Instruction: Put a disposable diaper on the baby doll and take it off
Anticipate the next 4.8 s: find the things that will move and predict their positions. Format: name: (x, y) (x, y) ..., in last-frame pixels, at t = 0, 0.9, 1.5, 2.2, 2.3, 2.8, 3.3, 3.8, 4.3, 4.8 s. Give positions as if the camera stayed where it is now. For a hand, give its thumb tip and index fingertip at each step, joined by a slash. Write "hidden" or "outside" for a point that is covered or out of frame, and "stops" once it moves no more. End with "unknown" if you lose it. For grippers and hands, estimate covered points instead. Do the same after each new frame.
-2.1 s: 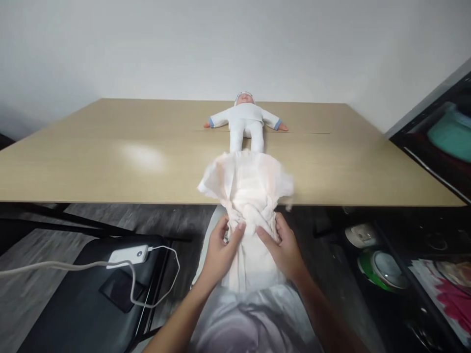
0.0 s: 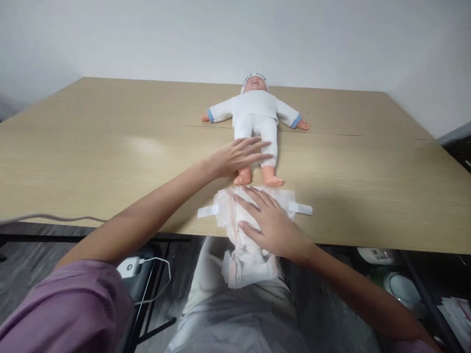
baby doll in white outfit: (255, 117) (253, 95) (254, 88) (254, 112) (254, 115) (250, 117) (253, 135) stops
white disposable diaper: (251, 232) (253, 206) (251, 156) (250, 159) (250, 159) (250, 159) (250, 159) (249, 150) (254, 123) (252, 144)
left hand: (243, 168)/(268, 158) (278, 124)/(284, 109) (275, 99)/(280, 81) (253, 150)/(258, 126) (239, 157)/(244, 135) (220, 163)/(236, 151) (230, 164)/(235, 154) (232, 159)/(231, 157) (243, 97)/(238, 101) (242, 114)/(237, 124)
right hand: (239, 223)/(233, 197) (240, 178)/(237, 158) (242, 130)/(244, 130) unknown

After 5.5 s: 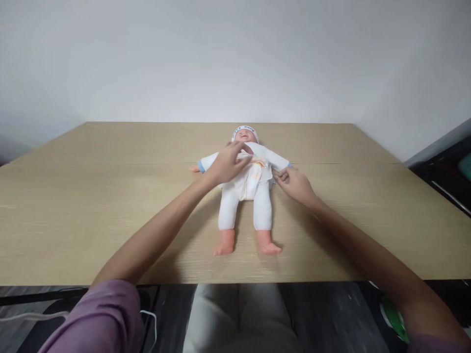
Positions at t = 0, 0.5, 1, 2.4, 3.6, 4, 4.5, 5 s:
white disposable diaper: (250, 179) (247, 183) (248, 185) (245, 184) (245, 181) (239, 186) (246, 180) (246, 181)
left hand: (250, 157)/(250, 156) (270, 180)/(263, 167) (268, 179)/(264, 155) (218, 182)/(213, 181) (232, 162)/(228, 164) (234, 180)/(230, 183) (246, 198)/(233, 200) (242, 198)/(234, 201)
right hand: (276, 177)/(281, 179) (276, 180)/(285, 181) (258, 158)/(266, 156) (231, 171)/(230, 170) (236, 162)/(233, 154) (243, 179)/(235, 176) (252, 199)/(255, 200) (249, 207)/(247, 198)

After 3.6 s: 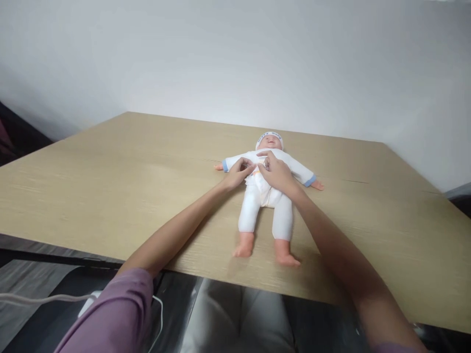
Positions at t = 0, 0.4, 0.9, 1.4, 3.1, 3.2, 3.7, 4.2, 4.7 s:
left hand: (257, 166)/(252, 167) (260, 184)/(255, 185) (267, 203)/(254, 203) (264, 202)/(255, 204) (268, 199)/(261, 198) (268, 196)/(262, 198) (262, 191)/(261, 193) (261, 191)/(261, 194) (261, 193)/(255, 194)
right hand: (261, 166)/(258, 158) (269, 184)/(261, 180) (273, 205)/(275, 207) (269, 212)/(268, 203) (275, 202)/(279, 206) (275, 202)/(278, 205) (278, 201)/(284, 201) (277, 201)/(279, 206) (288, 201)/(288, 201)

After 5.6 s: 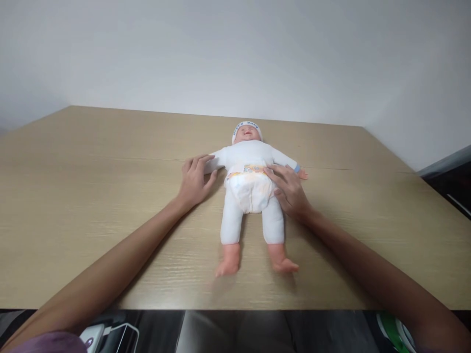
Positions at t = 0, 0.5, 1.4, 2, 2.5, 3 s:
baby doll in white outfit: (249, 175) (250, 174) (274, 226) outside outside outside
white disposable diaper: (250, 190) (250, 190) (289, 255) outside outside outside
left hand: (217, 172)/(214, 159) (223, 169)/(217, 152) (220, 224)/(200, 206) outside outside outside
right hand: (274, 189)/(264, 169) (280, 166)/(288, 148) (298, 193)/(299, 175) outside outside outside

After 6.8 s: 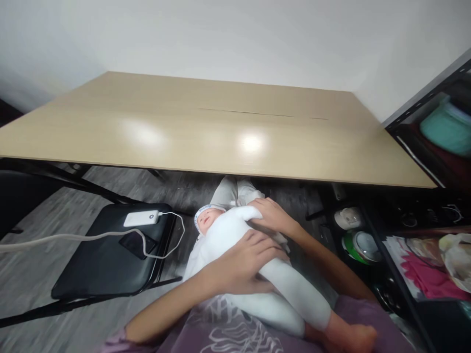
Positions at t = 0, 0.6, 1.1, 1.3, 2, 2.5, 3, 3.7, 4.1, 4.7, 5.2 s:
baby doll in white outfit: (241, 257) (251, 232) (258, 190) (257, 181) (251, 138) (252, 113) (250, 111) (250, 109) (249, 108) stops
white disposable diaper: hidden hidden hidden hidden (252, 224) (252, 224) (252, 224) (252, 224) (252, 224) (252, 224) (251, 209)
left hand: (279, 292)/(285, 263) (215, 237)/(202, 217) (228, 180)/(222, 154) (227, 168)/(220, 146) (227, 126)/(217, 125) (231, 105)/(221, 103) (224, 110)/(215, 101) (216, 108)/(212, 103) (210, 113)/(206, 106) (245, 204)/(243, 208) (256, 213)/(244, 218)
right hand: (250, 218)/(246, 208) (266, 198)/(264, 186) (286, 169)/(286, 161) (287, 165)/(285, 157) (271, 129)/(278, 128) (267, 110)/(275, 109) (270, 113)/(279, 103) (279, 114)/(282, 106) (281, 119)/(287, 110) (272, 199)/(269, 197) (256, 215)/(261, 217)

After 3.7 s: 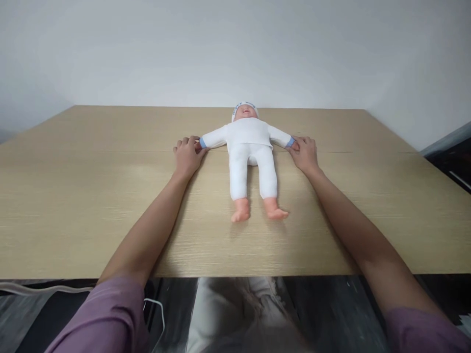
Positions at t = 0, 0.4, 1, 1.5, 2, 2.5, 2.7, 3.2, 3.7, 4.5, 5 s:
white disposable diaper: (263, 307) (263, 307) (263, 307) (263, 285) outside (266, 297) (264, 290) (266, 289) (259, 252) (255, 261) (259, 260)
left hand: (207, 149)/(201, 142) (199, 156)/(193, 147) outside/(259, 350) (277, 323)/(257, 318) outside outside/(253, 326) (254, 326)/(252, 303) (254, 321)/(251, 300) (232, 248)/(218, 240) (197, 243)/(197, 243) (226, 199)/(254, 182)
right hand: (288, 149)/(291, 138) (292, 156)/(298, 142) (308, 322)/(303, 323) (274, 305)/(280, 304) outside outside/(292, 345) (285, 329)/(286, 313) (247, 283)/(247, 249) (238, 269)/(237, 235) (240, 268)/(237, 236) (238, 274)/(234, 236)

